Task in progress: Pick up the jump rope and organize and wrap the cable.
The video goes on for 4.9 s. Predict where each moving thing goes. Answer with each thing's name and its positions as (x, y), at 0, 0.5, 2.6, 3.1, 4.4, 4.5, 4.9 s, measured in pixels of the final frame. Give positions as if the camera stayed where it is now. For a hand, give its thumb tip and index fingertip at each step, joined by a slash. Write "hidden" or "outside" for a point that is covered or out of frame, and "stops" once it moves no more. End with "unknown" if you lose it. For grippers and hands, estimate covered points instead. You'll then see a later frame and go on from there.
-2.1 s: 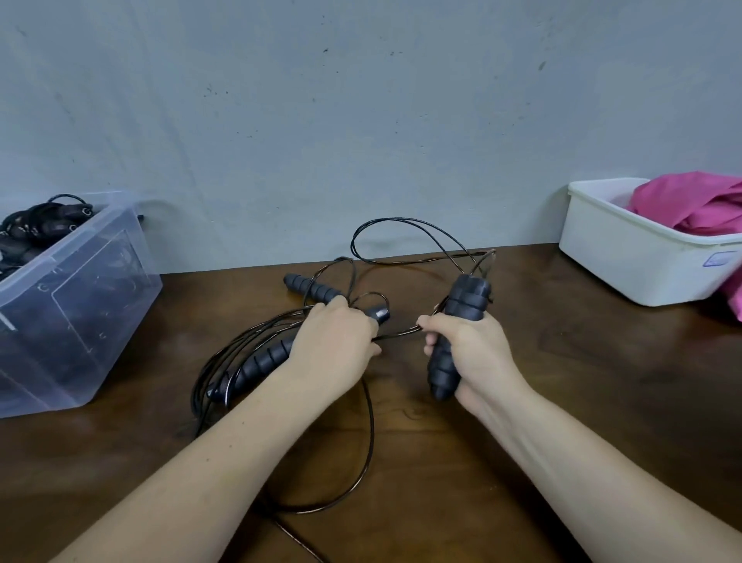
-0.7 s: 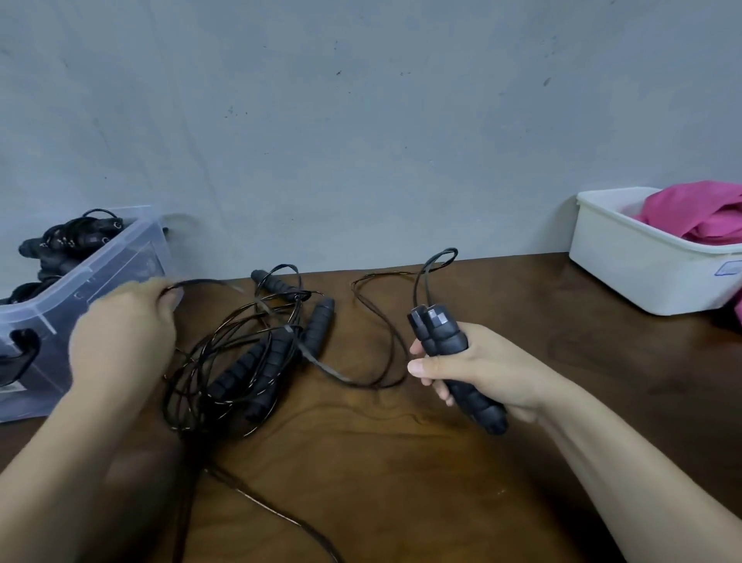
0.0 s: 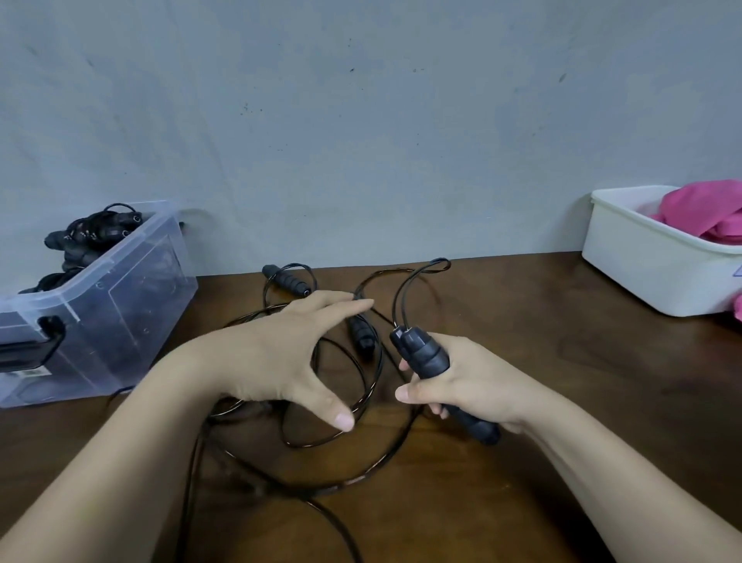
black jump rope with foam handles: (434, 369) (435, 398) (409, 316) (402, 345) (401, 361) (378, 405) (392, 416)
left hand: (350, 429)/(375, 298) (440, 413)/(412, 377) (380, 349)/(370, 394) (375, 356)/(351, 369) (380, 361)/(364, 368) (380, 362)/(358, 370) (367, 370)/(342, 388)
right hand: (399, 395)/(407, 371) (418, 451)/(431, 429) (423, 321)/(409, 329) (412, 359)/(419, 358) (398, 377)/(390, 360) (384, 421)/(372, 405) (402, 433)/(375, 423)

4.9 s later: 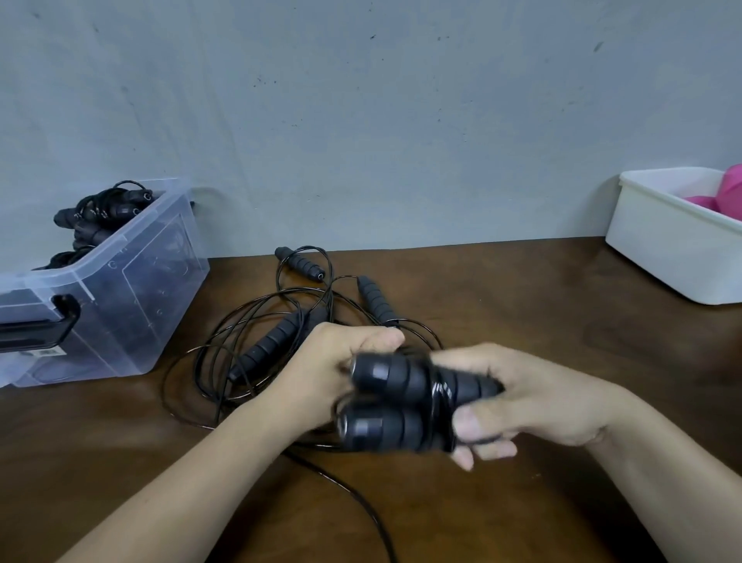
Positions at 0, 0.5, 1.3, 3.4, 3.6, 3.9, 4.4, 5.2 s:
black jump rope with foam handles: (423, 402) (441, 301) (410, 419) hidden (419, 321) (436, 295) (388, 404) (441, 274)
left hand: (393, 354)/(366, 372) (414, 357)/(383, 377) (396, 345)/(381, 381) unknown
right hand: (440, 420)/(409, 409) (461, 307)/(455, 305) (441, 396)/(424, 413) unknown

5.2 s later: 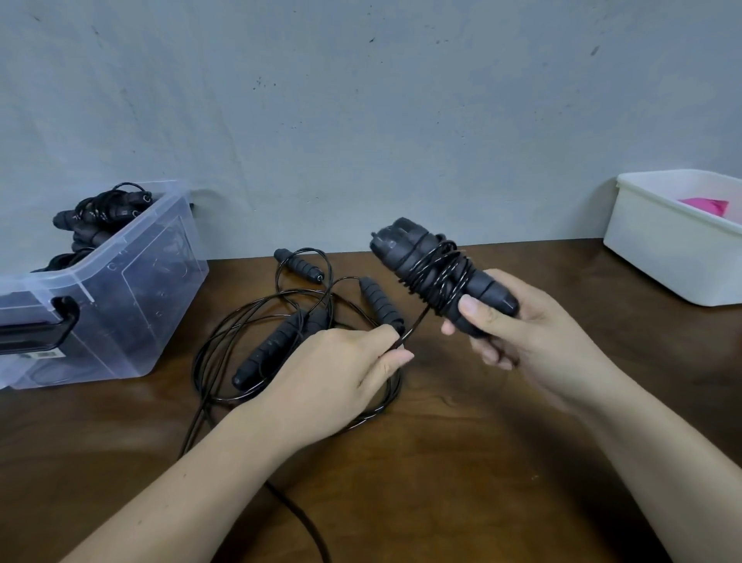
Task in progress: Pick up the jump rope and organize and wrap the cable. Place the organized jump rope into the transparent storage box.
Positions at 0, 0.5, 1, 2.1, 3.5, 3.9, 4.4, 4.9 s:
black jump rope with foam handles: (441, 276) (418, 386) (408, 401) (372, 306) (79, 198) (104, 228) (110, 211) (113, 206)
left hand: (408, 350)/(382, 365) (414, 371)/(384, 368) (399, 353)/(387, 374) (391, 299)/(396, 304) (53, 227)/(61, 173) (73, 248)/(105, 210) (117, 230)/(129, 193) (117, 203)/(114, 181)
right hand: (468, 303)/(455, 301) (445, 394)/(452, 395) (458, 423)/(445, 422) (418, 355)/(414, 317) (280, 303)/(280, 290) stops

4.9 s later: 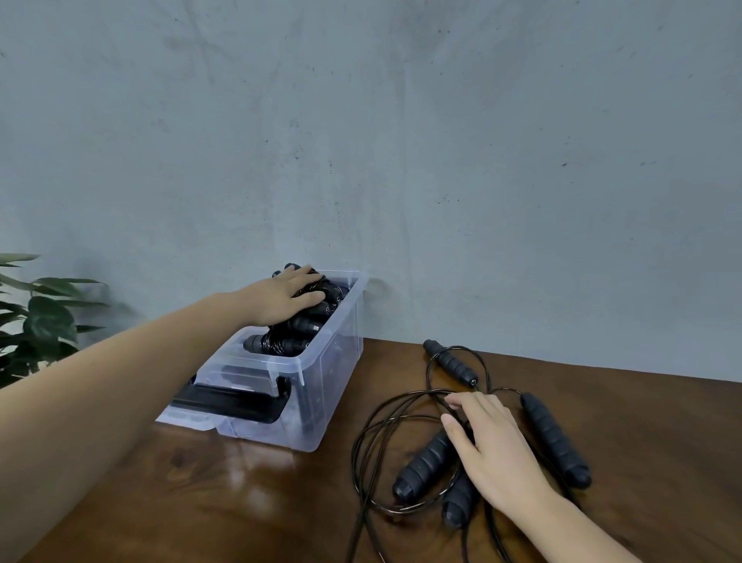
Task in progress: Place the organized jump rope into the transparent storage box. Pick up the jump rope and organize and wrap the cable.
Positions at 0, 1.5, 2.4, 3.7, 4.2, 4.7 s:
black jump rope with foam handles: (552, 438) (552, 438) (511, 436) (701, 429) (658, 536) (676, 545)
left hand: (323, 294)/(319, 272) (318, 271)/(315, 273) (432, 341)/(434, 323) (514, 462)/(508, 431) (541, 459)/(549, 462) outside
right hand: (449, 412)/(445, 397) (453, 405)/(444, 392) (521, 424)/(513, 415) (738, 477)/(715, 465) outside/(645, 549) (632, 531)/(619, 528)

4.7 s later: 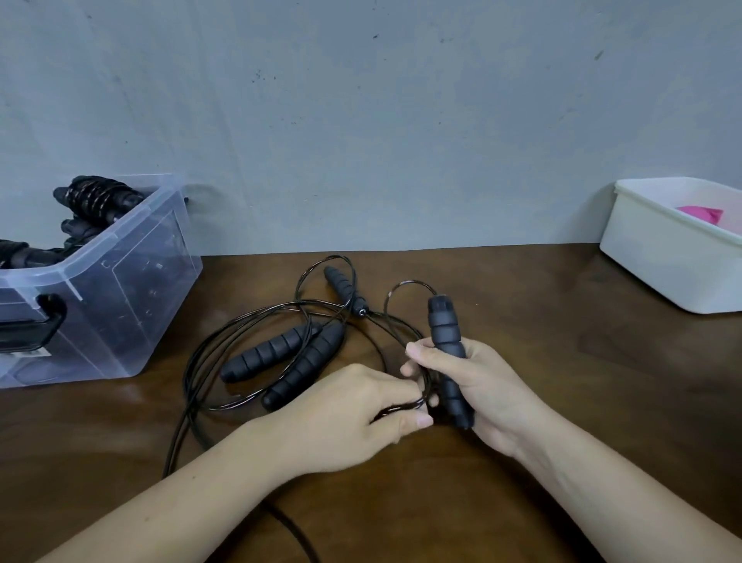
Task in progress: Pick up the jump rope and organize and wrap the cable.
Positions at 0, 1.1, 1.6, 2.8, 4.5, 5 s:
black jump rope with foam handles: (446, 354) (412, 374) (407, 360) (419, 373) hidden hidden
left hand: (428, 417)/(400, 433) (373, 345)/(368, 324) (355, 362)/(365, 323) (369, 363)/(365, 371) unknown
right hand: (411, 350)/(409, 354) (387, 404)/(376, 388) (415, 389)/(420, 377) (413, 407)/(427, 375) unknown

